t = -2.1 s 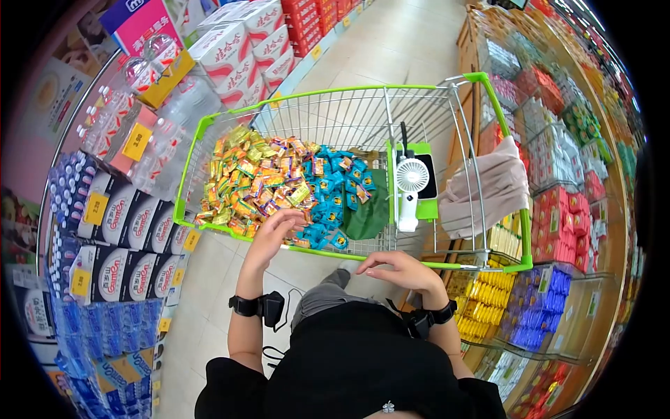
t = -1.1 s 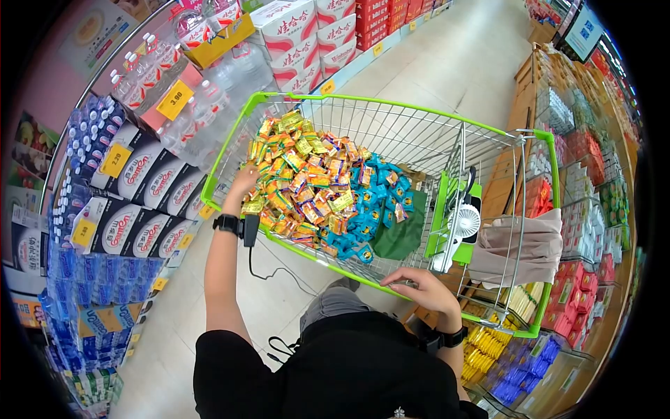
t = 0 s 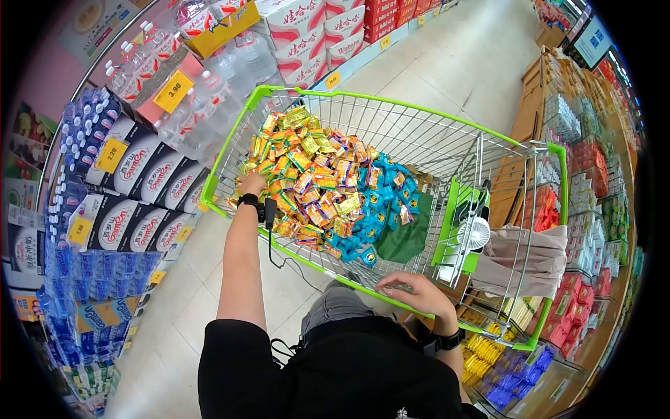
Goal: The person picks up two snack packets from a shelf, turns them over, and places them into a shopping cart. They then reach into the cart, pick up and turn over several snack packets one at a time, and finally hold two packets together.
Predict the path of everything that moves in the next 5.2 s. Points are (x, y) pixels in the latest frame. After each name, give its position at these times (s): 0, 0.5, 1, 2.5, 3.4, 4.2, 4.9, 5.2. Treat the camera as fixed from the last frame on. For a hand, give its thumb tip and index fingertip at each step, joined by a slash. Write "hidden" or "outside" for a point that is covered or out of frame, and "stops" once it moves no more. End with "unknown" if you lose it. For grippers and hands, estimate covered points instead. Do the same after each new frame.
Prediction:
orange and yellow snack packet with green edge: hidden hidden (255, 179) (423, 283) (442, 286) (440, 285) (443, 278) (441, 279)
orange and yellow snack packet with green edge: hidden hidden (261, 173) (409, 235) (400, 225) (394, 223) (414, 250) (399, 245)
left hand: (259, 176)/(254, 181) (264, 176)/(262, 182) (265, 159)/(269, 164) (391, 263)/(412, 249) (385, 243)/(395, 197) (388, 244)/(381, 186) (399, 262)/(403, 212) (392, 257)/(381, 188)
right hand: (389, 290)/(381, 284) (389, 293)/(380, 285) (387, 296)/(379, 287) (428, 300)/(442, 262) (444, 305)/(469, 263) (443, 303)/(466, 264) (443, 296)/(466, 260) (443, 295)/(464, 261)

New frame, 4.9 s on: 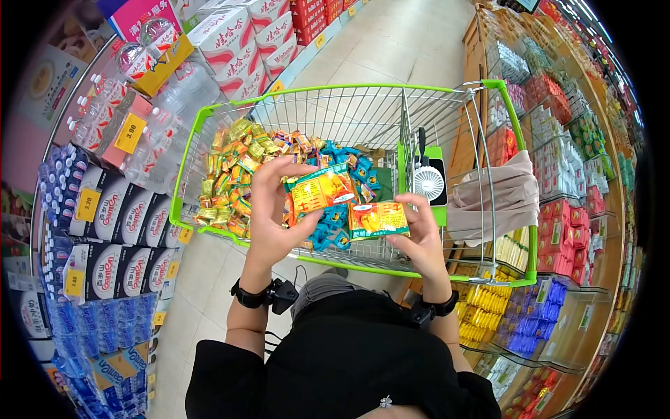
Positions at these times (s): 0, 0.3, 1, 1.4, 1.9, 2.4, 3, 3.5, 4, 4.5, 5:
orange and yellow snack packet with green edge: (378, 219) (376, 221) (374, 226) (377, 224) (376, 237) (359, 237) (362, 235) (374, 234) (415, 277) (476, 337) (492, 389)
orange and yellow snack packet with green edge: (321, 190) (301, 187) (314, 202) (316, 202) (333, 206) (354, 211) (357, 217) (375, 219) (417, 265) (482, 327) (498, 384)
left hand: (317, 208)/(291, 154) (296, 198)/(272, 143) (300, 179)/(321, 173) (302, 183)/(321, 177) (317, 194)/(335, 184) (339, 209)/(352, 201) (346, 221)/(359, 210) (363, 247)/(367, 204) (401, 281)/(414, 251) (462, 335)/(483, 318) (483, 385)/(504, 378)
right hand: (385, 237)/(397, 196) (385, 237)/(396, 197) (383, 243)/(393, 201) (387, 239)/(393, 201) (380, 248)/(391, 207) (365, 251)/(374, 216) (364, 240)/(387, 191) (377, 242)/(394, 209) (418, 283)/(439, 256) (477, 343)/(498, 328) (489, 394)/(505, 389)

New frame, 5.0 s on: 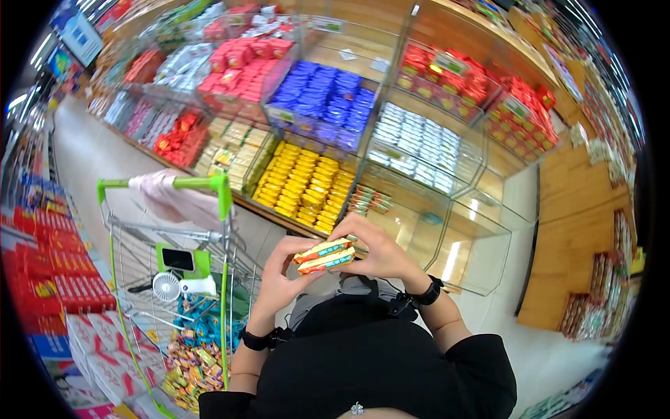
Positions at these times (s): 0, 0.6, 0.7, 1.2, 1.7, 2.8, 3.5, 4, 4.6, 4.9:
orange and yellow snack packet with green edge: (327, 262) (426, 191) (415, 195) (390, 239) (383, 225) (378, 213) (376, 214) (376, 213) (380, 207) hidden
orange and yellow snack packet with green edge: (323, 250) (424, 181) (415, 188) (389, 235) (383, 222) (379, 209) (377, 210) (377, 210) (382, 203) hidden
left hand: (323, 271)/(312, 243) (410, 199)/(410, 175) (403, 203)/(402, 185) (383, 241)/(380, 233) (383, 230)/(377, 226) (376, 220)/(374, 221) (376, 215)/(372, 214) (376, 216)/(374, 213) (382, 211)/(384, 211) (382, 205)/(386, 205)
right hand: (335, 266)/(334, 238) (422, 201)/(431, 179) (414, 204)/(421, 186) (391, 240)/(396, 236) (380, 233)/(387, 225) (380, 217)/(387, 209) (381, 215)/(384, 215) (379, 218)/(382, 218) (384, 212)/(387, 212) (378, 197)/(377, 194)

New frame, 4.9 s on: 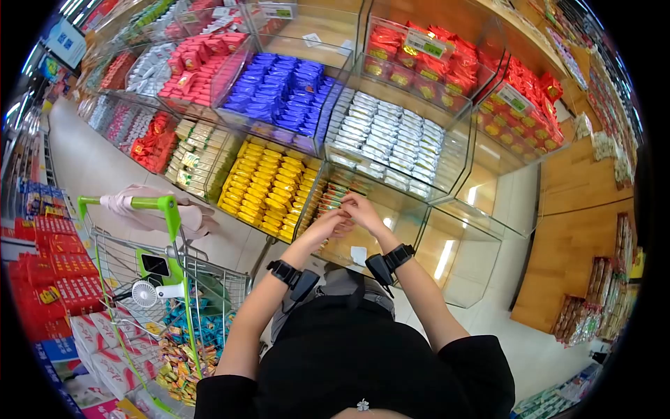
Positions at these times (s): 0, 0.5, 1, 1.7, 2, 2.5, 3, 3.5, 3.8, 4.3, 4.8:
orange and yellow snack packet with green edge: hidden hidden hidden hidden hidden hidden hidden hidden (182, 355) (153, 370) (154, 366)
left hand: (343, 215)/(349, 214) (229, 265)/(237, 257) (179, 347)/(180, 336) (169, 384)/(168, 376) (170, 387)/(170, 380) (175, 393)/(176, 388) (179, 361)/(182, 358) (200, 350)/(201, 350) (175, 353)/(181, 352) (150, 378)/(153, 373) (166, 371)/(171, 368)
right hand: (343, 203)/(343, 198) (242, 256)/(239, 251) (178, 335)/(176, 334) (170, 369)/(169, 369) (166, 375)/(165, 376) (160, 376)/(159, 376) (157, 373)/(156, 373) (155, 369)/(154, 368) (154, 368)/(154, 367) (152, 366)/(139, 354) (153, 366)/(147, 359)

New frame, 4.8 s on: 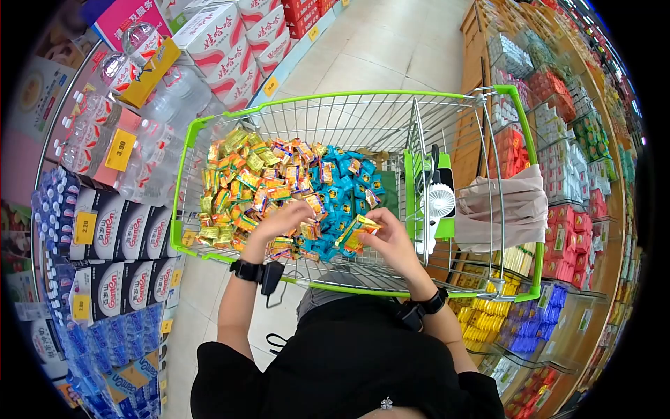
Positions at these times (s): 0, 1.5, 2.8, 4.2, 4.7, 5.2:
orange and yellow snack packet with green edge: (358, 234) (382, 226) (394, 230) (490, 350) (500, 371) (507, 378)
orange and yellow snack packet with green edge: hidden (252, 173) (335, 213) (478, 352) (495, 375) (498, 387)
left hand: (311, 210)/(313, 213) (254, 177)/(253, 168) (326, 243)/(328, 197) (458, 367)/(482, 343) (481, 384)/(502, 368) (491, 389)/(504, 382)
right hand: (360, 234)/(364, 216) (380, 243)/(386, 208) (391, 242)/(404, 214) (495, 355)/(497, 338) (504, 376)/(506, 364) (495, 396)/(509, 376)

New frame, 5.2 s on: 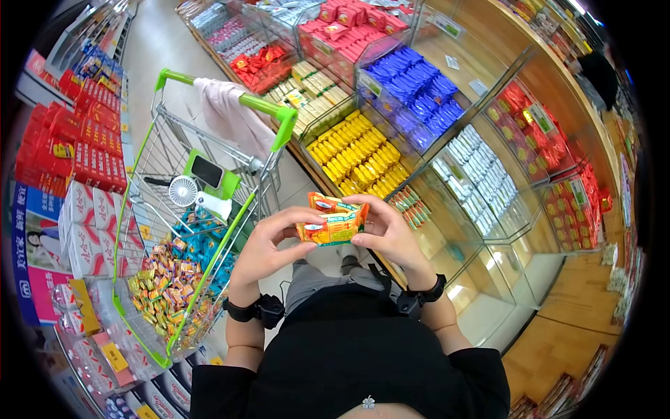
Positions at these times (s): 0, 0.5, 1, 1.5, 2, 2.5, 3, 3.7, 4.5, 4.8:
orange and yellow snack packet with green edge: (335, 206) (380, 194) (380, 189) (379, 188) (380, 191) (435, 190) (457, 198) (412, 237) (405, 231) (407, 229)
orange and yellow snack packet with green edge: (330, 228) (374, 209) (375, 202) (375, 200) (375, 202) (428, 199) (453, 204) (410, 241) (403, 235) (404, 232)
left hand: (314, 244)/(321, 218) (353, 217)/(368, 199) (355, 206)/(372, 187) (352, 204)/(362, 166) (356, 207)/(365, 183) (413, 202)/(427, 168) (443, 203)/(456, 188) (402, 236)/(410, 227) (398, 245)/(395, 245) (401, 246)/(401, 243)
right hand: (352, 237)/(346, 198) (376, 231)/(381, 186) (375, 218)/(383, 182) (373, 215)/(384, 181) (374, 217)/(384, 184) (429, 210)/(441, 182) (451, 213)/(464, 198) (415, 246)/(421, 245) (403, 241)/(414, 234) (408, 238)/(418, 231)

